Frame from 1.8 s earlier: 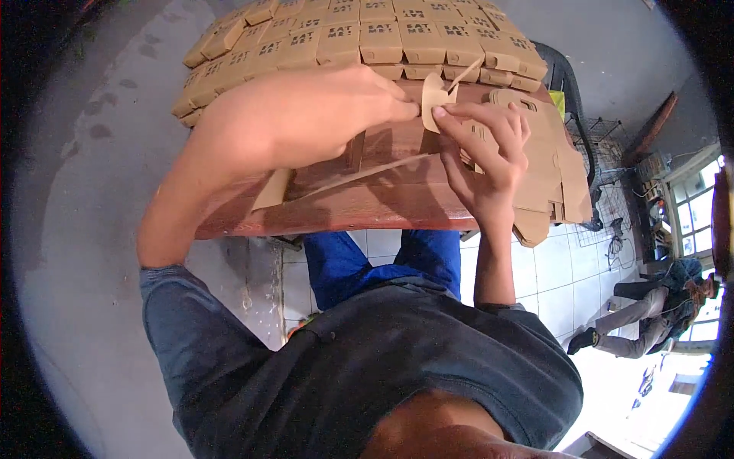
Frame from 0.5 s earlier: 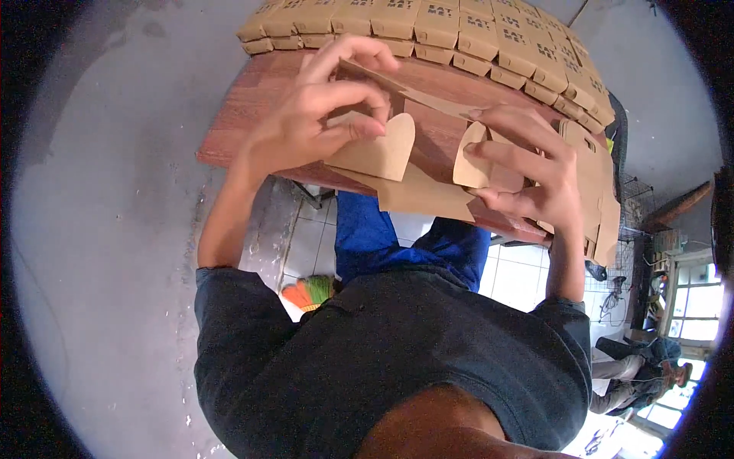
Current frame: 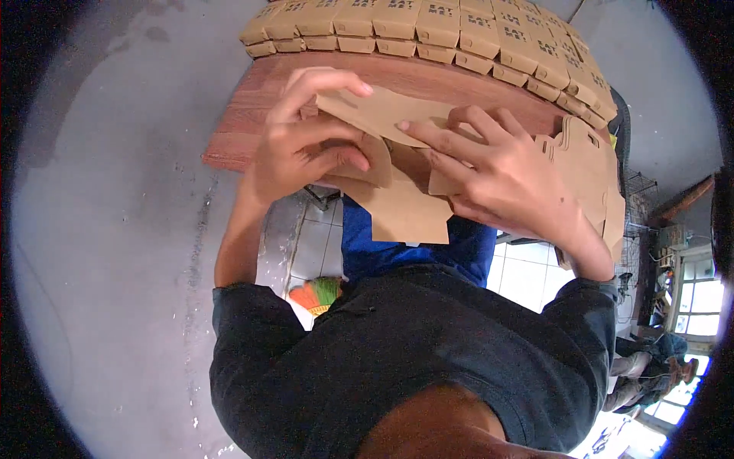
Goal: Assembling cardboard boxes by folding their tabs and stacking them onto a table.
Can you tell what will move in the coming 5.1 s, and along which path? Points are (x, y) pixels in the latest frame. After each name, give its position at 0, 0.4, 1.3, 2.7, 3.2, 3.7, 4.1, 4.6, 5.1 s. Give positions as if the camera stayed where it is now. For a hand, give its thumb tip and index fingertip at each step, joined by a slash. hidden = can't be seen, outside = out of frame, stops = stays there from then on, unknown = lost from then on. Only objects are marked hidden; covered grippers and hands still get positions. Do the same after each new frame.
brown cardboard takeout box: (401, 161) (398, 153) (428, 122) (438, 121) (452, 119) (445, 122) (447, 122) (433, 112) (430, 105)
left hand: (365, 166)/(356, 135) (367, 148)/(353, 131) (396, 97)/(351, 91) (381, 139)/(393, 135) (417, 156)/(421, 131) (463, 166)/(463, 160) (458, 167)/(459, 161) (448, 155)/(449, 148) (375, 144)/(374, 93)
right hand: (457, 183)/(429, 150) (468, 178)/(423, 141) (436, 131)/(442, 121) (482, 174)/(484, 141) (497, 163)/(487, 130) (495, 172)/(475, 156) (490, 183)/(477, 164) (462, 175)/(463, 152) (464, 161)/(455, 146)

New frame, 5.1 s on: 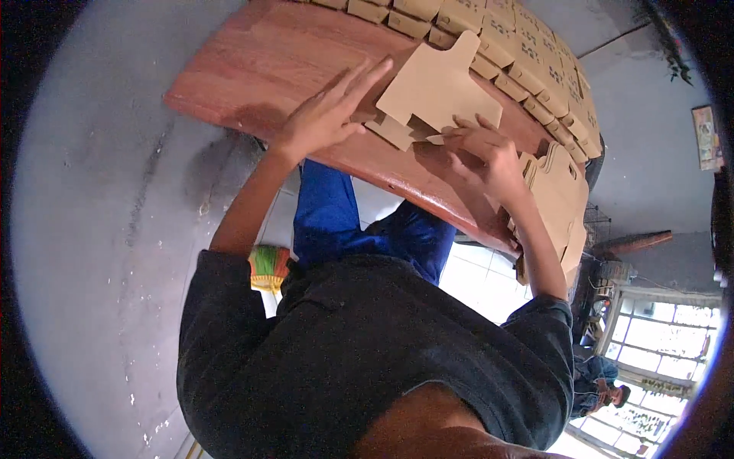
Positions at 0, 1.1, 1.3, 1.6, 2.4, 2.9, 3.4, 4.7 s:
brown cardboard takeout box: (436, 94) (434, 86) (432, 85) (428, 80) (433, 93) (450, 96) (485, 98) (519, 125)
left hand: (363, 117)/(384, 64) (380, 116)/(384, 109) (376, 114)/(381, 107) (380, 114)/(380, 108) (381, 103)/(376, 98) (407, 96)/(411, 82) (484, 32)/outside (531, 92)/(506, 76)
right hand: (454, 159)/(449, 142) (403, 147)/(406, 106) (408, 146)/(405, 106) (407, 140)/(401, 103) (445, 161)/(453, 144) (490, 150)/(490, 133) (541, 107)/(555, 89) (542, 151)/(554, 129)

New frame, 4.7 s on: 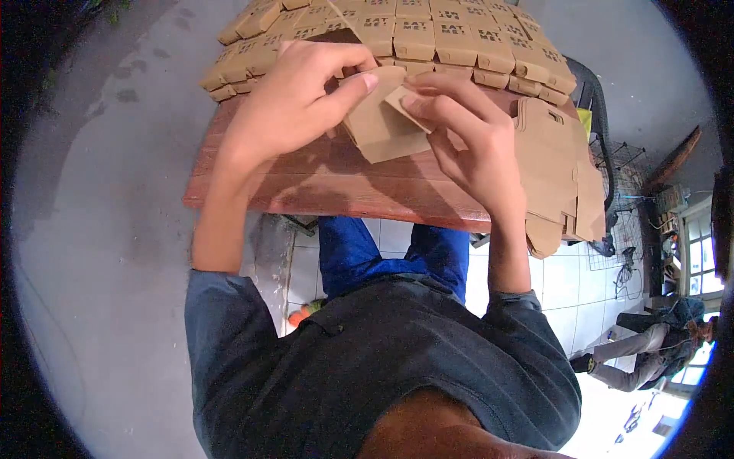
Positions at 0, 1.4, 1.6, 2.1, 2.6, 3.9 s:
brown cardboard takeout box: (384, 115) (344, 97) (344, 99) (338, 104) (344, 104) (294, 108)
left hand: (372, 82)/(354, 84) (289, 120)/(300, 82) (289, 130)/(299, 90) (299, 128)/(294, 97) (304, 116)/(300, 106) (274, 121)/(266, 95)
right hand: (429, 120)/(414, 95) (404, 109)/(423, 80) (406, 118)/(416, 85) (405, 133)/(404, 98) (380, 122)/(389, 89) (316, 136)/(299, 101)

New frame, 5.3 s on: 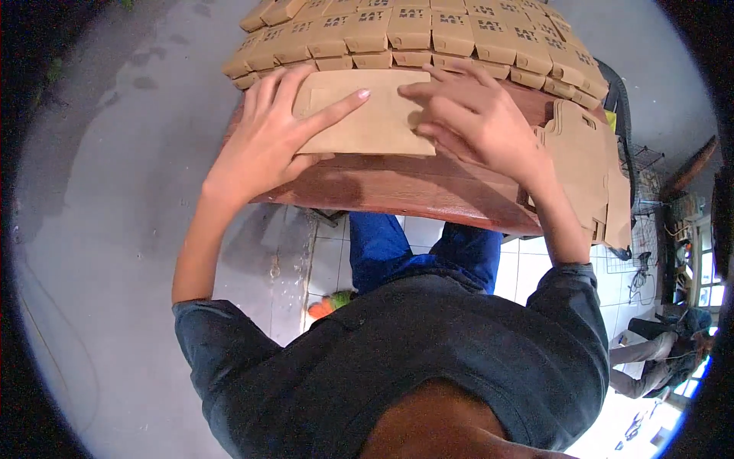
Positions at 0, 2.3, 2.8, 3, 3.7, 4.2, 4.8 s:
brown cardboard takeout box: (367, 112) outside outside outside outside stops
left hand: (312, 150)/(365, 96) (362, 129)/(316, 88) (378, 174)/(359, 148) (380, 179)/(364, 151) (359, 170)/(348, 147) (553, 226)/(567, 193) (529, 163)/(550, 153)
right hand: (424, 134)/(424, 115) (354, 20)/outside outside outside (459, 53)/(446, 18) (559, 231)/(565, 189) (603, 200)/(621, 189)

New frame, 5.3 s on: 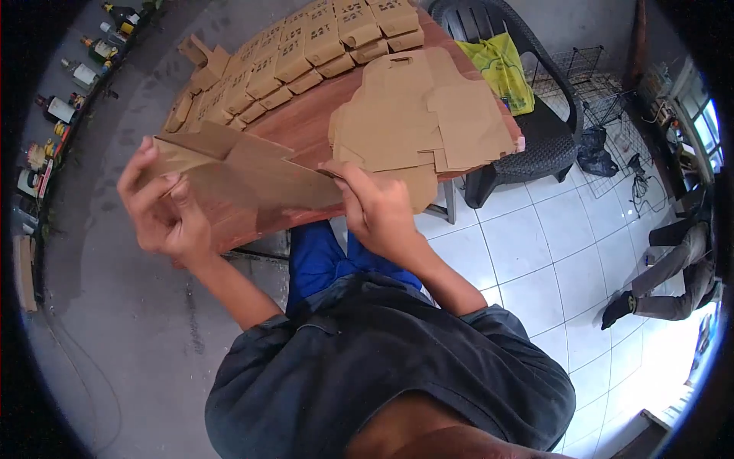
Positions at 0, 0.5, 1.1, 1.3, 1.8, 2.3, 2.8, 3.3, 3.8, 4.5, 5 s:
brown cardboard takeout box: (247, 174) (284, 185) (245, 184) (234, 186) (226, 210) (207, 176) (226, 152) (227, 159) (226, 147) (240, 154) (247, 155)
left hand: (183, 165)/(171, 169) (223, 210)/(213, 208) (245, 225)/(226, 176) (230, 217)/(209, 179) (241, 229)/(240, 219) (206, 225)/(198, 210) (191, 202)/(179, 193) (231, 199)/(188, 191) (223, 187)/(180, 182) (232, 191)/(188, 173) (228, 196)/(195, 173)
right hand: (342, 184)/(327, 168) (341, 146)/(327, 145) (239, 153)/(236, 153) (230, 157)/(227, 153) (230, 209)/(217, 203) (198, 221)/(198, 210) (194, 174)/(202, 174) (197, 189)/(201, 185) (233, 155)/(198, 137) (231, 172)/(221, 164) (251, 157)/(228, 133)

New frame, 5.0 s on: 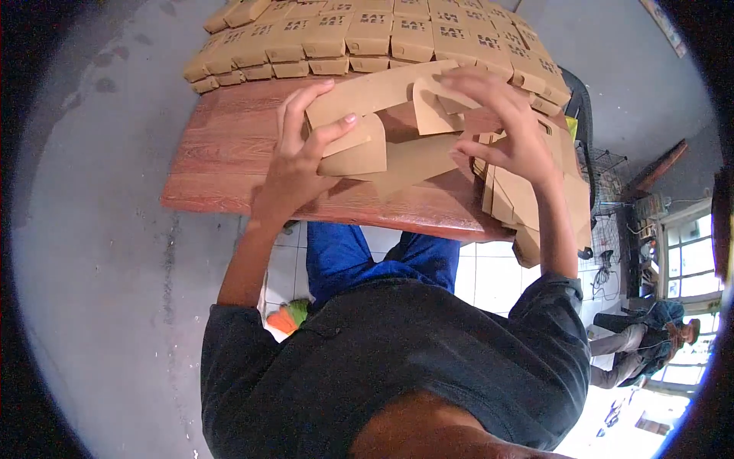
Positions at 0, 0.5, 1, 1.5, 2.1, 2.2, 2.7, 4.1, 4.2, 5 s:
brown cardboard takeout box: (396, 126) (389, 114) (379, 119) (373, 133) (358, 145) (356, 146) (326, 98) outside outside outside
left hand: (355, 165)/(357, 117) (354, 160)/(345, 115) (357, 167)/(368, 128) (323, 174)/(347, 138) (308, 183)/(327, 141) (307, 184)/(325, 141) (295, 137)/(284, 87) (269, 169)/(267, 157) (275, 170)/(270, 159) (261, 166)/(260, 161)
right hand: (455, 154)/(447, 106) (427, 127)/(451, 119) (418, 129)/(441, 121) (448, 164)/(437, 125) (445, 178)/(436, 150) (442, 164)/(438, 142) (484, 148)/(504, 83) outside outside (475, 114)/(461, 61)

